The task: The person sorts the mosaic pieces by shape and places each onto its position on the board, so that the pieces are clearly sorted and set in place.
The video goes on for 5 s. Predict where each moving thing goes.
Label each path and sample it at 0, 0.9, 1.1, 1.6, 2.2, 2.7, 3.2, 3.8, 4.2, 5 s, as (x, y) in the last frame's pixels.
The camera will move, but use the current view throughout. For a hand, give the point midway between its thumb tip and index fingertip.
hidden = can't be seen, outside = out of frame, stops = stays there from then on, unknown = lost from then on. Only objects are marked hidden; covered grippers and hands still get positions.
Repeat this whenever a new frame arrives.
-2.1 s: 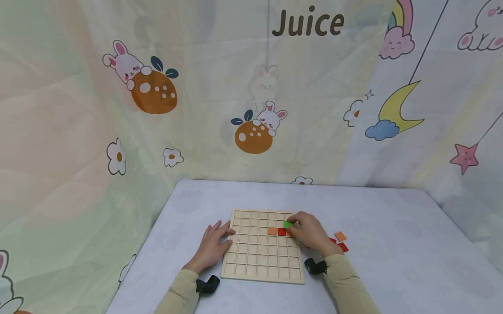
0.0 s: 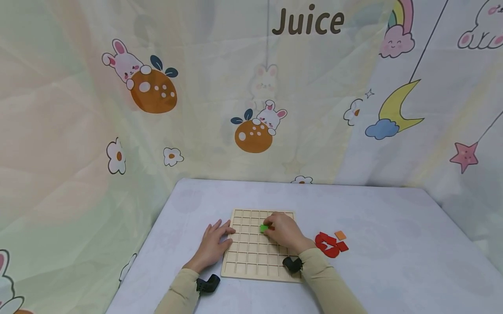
right hand: (265, 231) (265, 231) (267, 229) (281, 227) (301, 228) (315, 230) (328, 229) (340, 232) (344, 235) (345, 236)

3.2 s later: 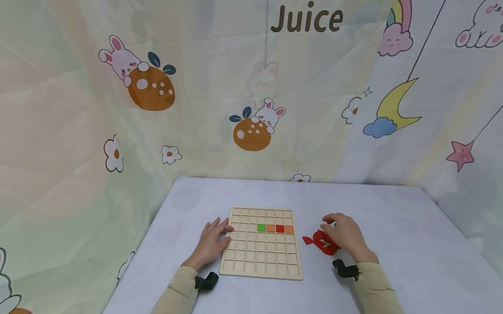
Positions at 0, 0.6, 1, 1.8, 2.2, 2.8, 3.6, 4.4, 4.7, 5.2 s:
orange square tile: hidden (337, 231) (337, 232) (336, 230) (335, 229) (321, 224) (289, 222) (269, 223) (262, 224) (257, 226)
right hand: (326, 227) (337, 230) (342, 233) (343, 234) (340, 232) (324, 227) (290, 224) (269, 226) (263, 226) (258, 227)

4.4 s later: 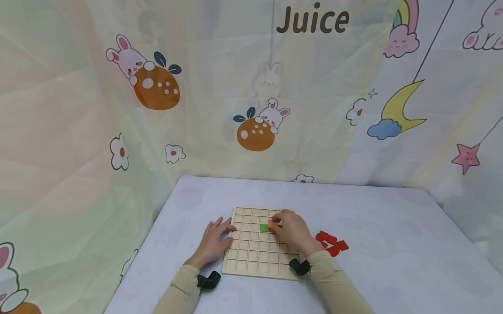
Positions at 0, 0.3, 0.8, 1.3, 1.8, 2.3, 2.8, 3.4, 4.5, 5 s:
orange square tile: (272, 223) (265, 224) (260, 226) (257, 225) stops
right hand: (272, 226) (265, 226) (260, 227) (257, 227) (256, 228) (255, 228) (256, 227) (271, 224) (299, 227) (312, 226)

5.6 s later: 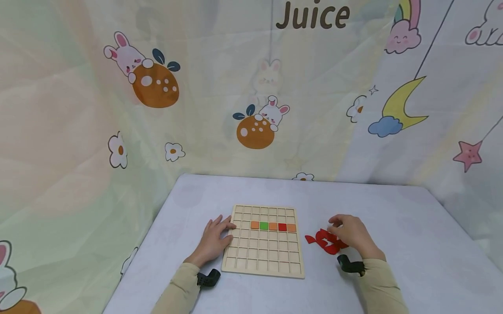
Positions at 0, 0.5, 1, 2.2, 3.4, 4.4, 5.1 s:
red square tile: (332, 238) (332, 237) (331, 237) (334, 229) (299, 222) (282, 221) (269, 220)
right hand: (332, 229) (334, 238) (335, 240) (339, 233) (302, 224) (284, 224) (270, 224)

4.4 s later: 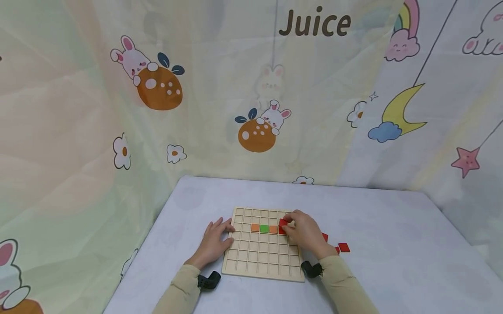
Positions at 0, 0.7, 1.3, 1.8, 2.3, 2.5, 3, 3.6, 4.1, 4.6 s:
red square tile: (283, 223) (270, 222) (259, 225) (250, 226) (247, 227) stops
right hand: (284, 226) (270, 226) (260, 228) (251, 228) (248, 229) (248, 228) (247, 228) (247, 228) (247, 228) (256, 224)

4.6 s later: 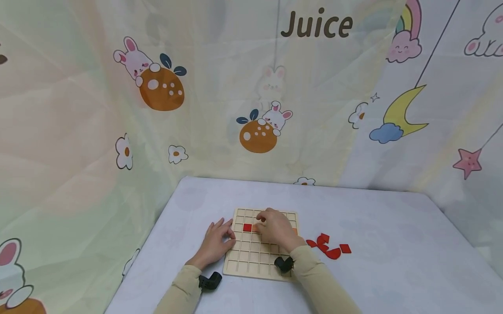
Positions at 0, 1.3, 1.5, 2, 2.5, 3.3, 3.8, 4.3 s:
right hand: (258, 224) (305, 231) (314, 232) (332, 236) (340, 242) (349, 252) (349, 250) (346, 245)

